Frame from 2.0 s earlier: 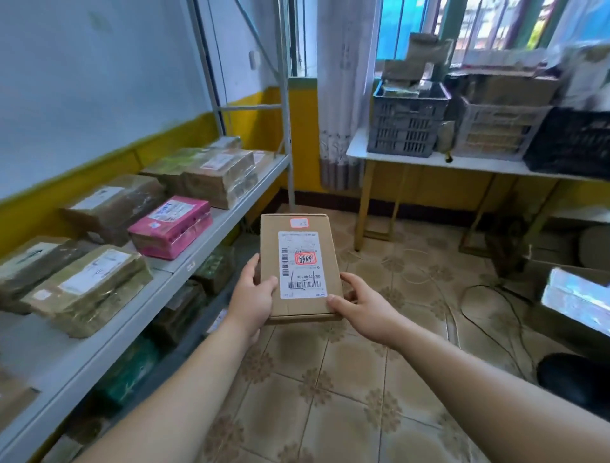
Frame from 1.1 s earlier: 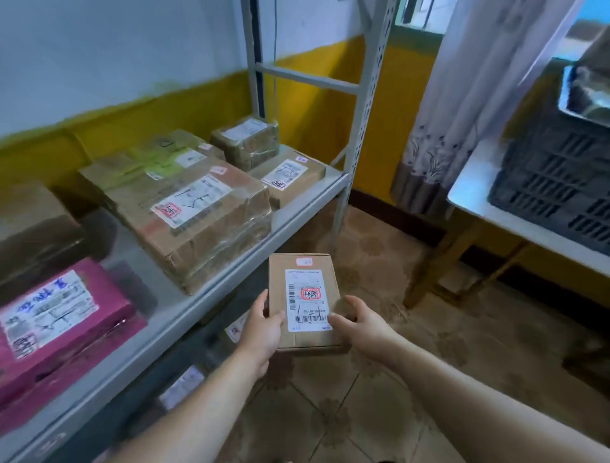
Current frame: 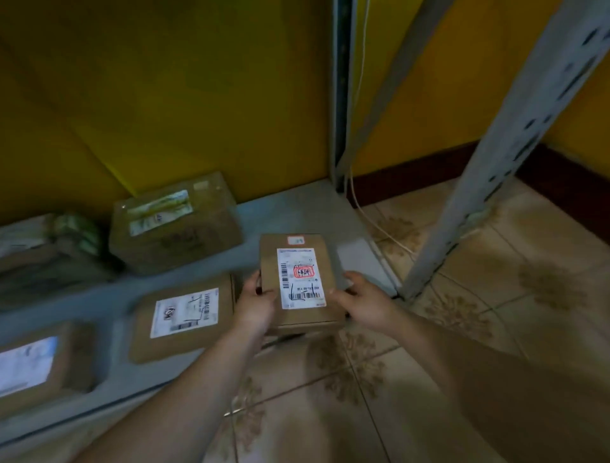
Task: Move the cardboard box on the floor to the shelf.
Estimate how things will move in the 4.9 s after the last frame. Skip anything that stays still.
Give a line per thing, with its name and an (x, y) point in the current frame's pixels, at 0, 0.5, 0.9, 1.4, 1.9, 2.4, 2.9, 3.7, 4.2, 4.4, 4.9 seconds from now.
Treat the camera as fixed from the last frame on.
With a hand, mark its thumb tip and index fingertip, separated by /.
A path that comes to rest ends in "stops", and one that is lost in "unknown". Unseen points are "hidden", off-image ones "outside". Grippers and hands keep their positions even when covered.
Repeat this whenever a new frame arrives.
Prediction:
flat cardboard box with red-stamped label: (299, 281) (305, 270) (305, 268) (303, 265) (304, 245) (302, 215) (300, 207) (301, 212) (301, 212) (301, 212) (295, 207)
left hand: (278, 291)/(271, 267) (291, 277)/(285, 259) (323, 286)/(305, 257) (327, 291)/(308, 253) (309, 270)/(308, 243) (307, 232)/(306, 213) (304, 224)/(303, 204) (306, 245)/(298, 216) (256, 285)/(240, 261) (250, 286)/(240, 262) (248, 285)/(240, 263)
right hand: (328, 286)/(341, 272) (343, 278)/(349, 260) (344, 281)/(350, 255) (344, 281)/(349, 257) (337, 290)/(345, 258) (342, 289)/(344, 257) (341, 290)/(343, 258) (339, 289)/(343, 258) (320, 271)/(332, 243) (297, 250)/(306, 217) (274, 233)/(277, 208)

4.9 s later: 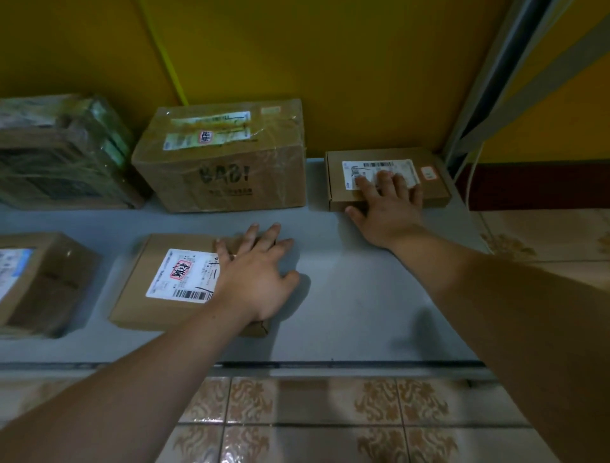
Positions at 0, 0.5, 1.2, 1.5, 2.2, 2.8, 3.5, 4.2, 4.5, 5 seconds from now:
flat cardboard mailer marked 1-7: (193, 283) (197, 284) (220, 300) (216, 304) (194, 307) (196, 297) stops
cardboard box with blue-and-white label: (36, 284) (36, 284) (36, 284) (36, 284) outside (34, 285) outside stops
taped cardboard box with yellow-green label: (224, 156) (224, 156) (224, 156) (224, 156) (224, 156) (224, 156) (215, 155) (200, 156) (191, 142) (191, 142)
cardboard box with black printed panel: (67, 153) (67, 153) (67, 153) (67, 153) (67, 153) (67, 153) (67, 153) (67, 153) outside (37, 158)
left hand: (295, 265)/(292, 231) (287, 254)/(272, 215) (225, 303)/(195, 265) (217, 308)/(191, 265) (93, 272)/(69, 225) (56, 281)/(39, 253) (58, 272)/(48, 225) (28, 281)/(19, 232) (12, 288)/(18, 231) (7, 287)/(19, 230)
right hand: (348, 204)/(360, 173) (327, 240)/(339, 199) (332, 293)/(340, 257) (317, 319)/(335, 276) (209, 324)/(234, 258) (169, 327)/(199, 268) (171, 179)/(182, 120) (124, 173)/(142, 116) (43, 164)/(27, 102) (91, 145)/(59, 111)

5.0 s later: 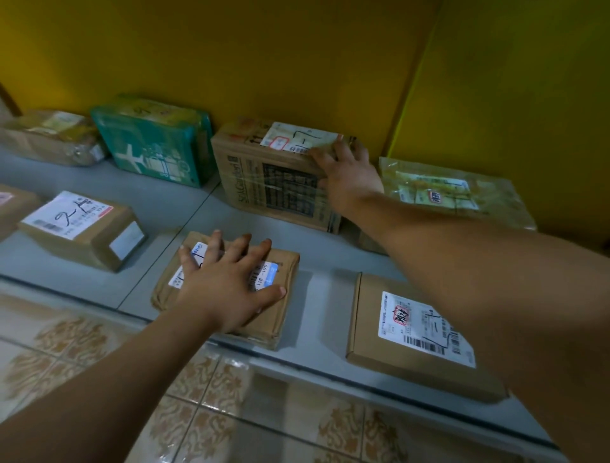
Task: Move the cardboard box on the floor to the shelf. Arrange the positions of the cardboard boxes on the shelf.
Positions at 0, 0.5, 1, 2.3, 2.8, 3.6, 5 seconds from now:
taped cardboard box with yellow-green label: (453, 202) (452, 213) (454, 213) (435, 197) stops
small cardboard box marked 2-5: (83, 230) (83, 230) (83, 230) (83, 230) (83, 230) (83, 230) (127, 238)
flat cardboard mailer marked 9-7: (11, 208) (11, 208) (11, 208) (11, 208) (11, 208) (11, 208) outside
left hand: (281, 285)/(267, 233) (284, 279)/(271, 231) (290, 279)/(277, 231) outside outside outside outside/(5, 195)
right hand: (332, 175)/(316, 142) (367, 205)/(393, 171) (369, 207)/(396, 173) (25, 235)/(99, 173) outside outside (27, 204)/(83, 185)

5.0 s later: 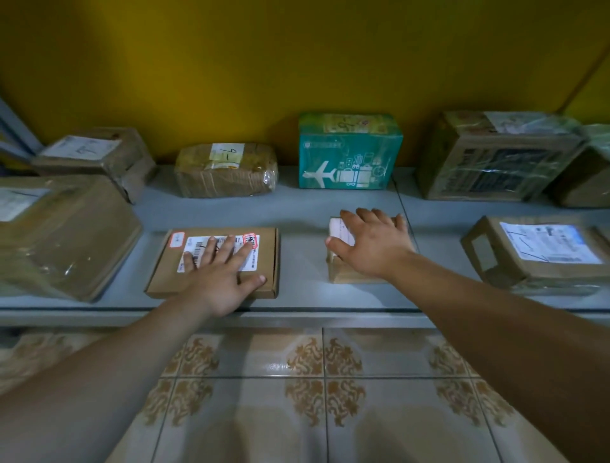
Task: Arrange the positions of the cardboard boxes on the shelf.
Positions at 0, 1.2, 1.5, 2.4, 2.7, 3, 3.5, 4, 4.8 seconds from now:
small cardboard box marked 2-5: (367, 250) (383, 260) stops
green box with airplane print: (349, 151) (348, 151) (350, 151) (353, 168) stops
rounded tape-wrapped parcel: (227, 169) (227, 169) (227, 169) (227, 169) (227, 169) (227, 169) (227, 169) (229, 167) (242, 173)
flat cardboard mailer marked 9-7: (215, 263) (240, 261) stops
left hand: (262, 271)/(249, 236) (284, 256)/(270, 222) (284, 255)/(271, 221) (285, 255)/(271, 222) (276, 240)/(262, 206) (154, 182)/(138, 150) (105, 200)/(92, 170) stops
right hand: (328, 236)/(342, 207) (329, 150)/(347, 111) (334, 150)/(336, 123) (337, 166)/(337, 135) (317, 165)/(326, 124) (244, 168)/(252, 132) (201, 183)/(219, 153) (200, 186)/(209, 158) (231, 190)/(226, 173)

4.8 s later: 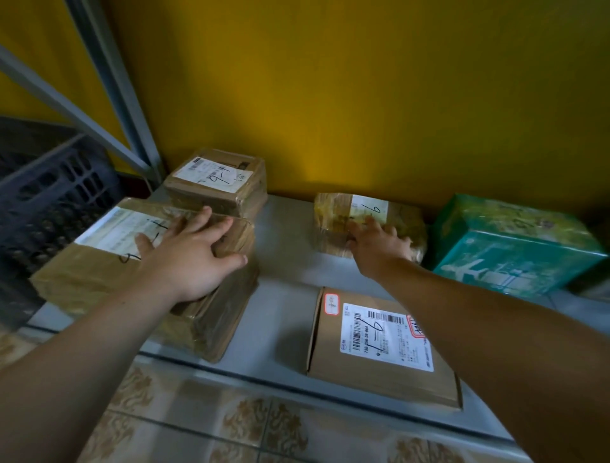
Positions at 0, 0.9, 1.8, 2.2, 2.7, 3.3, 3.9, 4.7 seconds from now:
rounded tape-wrapped parcel: (370, 227) (354, 226) (338, 223) stops
large taped cardboard box with pale label: (151, 275) (164, 274) (195, 278) (180, 281) (151, 280) stops
small square cardboard box marked 1-6: (217, 185) (217, 185) (217, 185) (217, 185) (217, 185) (217, 183) (229, 184) (185, 148)
left hand: (247, 249)/(230, 209) (230, 230)/(218, 203) (186, 254)/(169, 214) (181, 259)/(163, 218) (201, 250)/(190, 211) (201, 253)/(189, 210) (198, 253)/(188, 210) outside/(31, 198)
right hand: (357, 246)/(350, 224) (303, 238)/(314, 215) (304, 306)/(316, 275) (302, 305)/(316, 278) (280, 209)/(299, 192) (203, 195)/(220, 165) (222, 202)/(231, 167) (96, 163)/(176, 153)

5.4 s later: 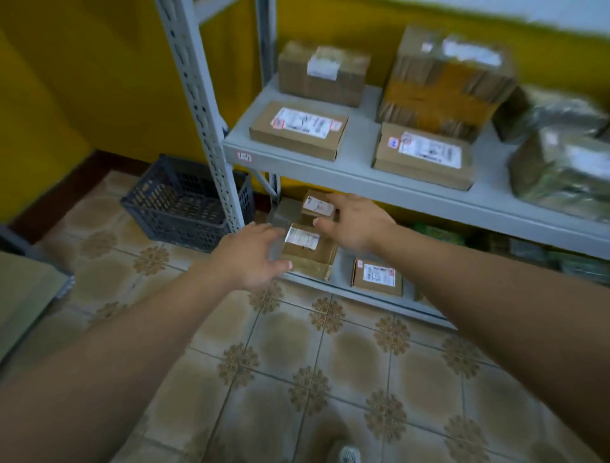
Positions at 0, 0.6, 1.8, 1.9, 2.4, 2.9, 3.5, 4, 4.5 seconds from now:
oblong taped cardboard box marked 1-4: (323, 74) (323, 74) (323, 74) (323, 74) (323, 74) (325, 68) (322, 70) (324, 66) (324, 52)
left hand: (294, 261)/(287, 226) (263, 165)/(271, 110) (285, 146)/(280, 120) (286, 144)/(281, 119) (300, 112)/(291, 94) (305, 122)/(292, 102) (303, 123)/(289, 106) (302, 115)/(290, 97) (349, 78)/(347, 55)
right hand: (313, 217)/(327, 191) (346, 72)/(385, 38) (322, 133)/(336, 117) (321, 134)/(336, 116) (327, 75)/(342, 54) (313, 78)/(327, 57) (313, 87)/(326, 62) (315, 86)/(332, 59) (419, 25)/(449, 2)

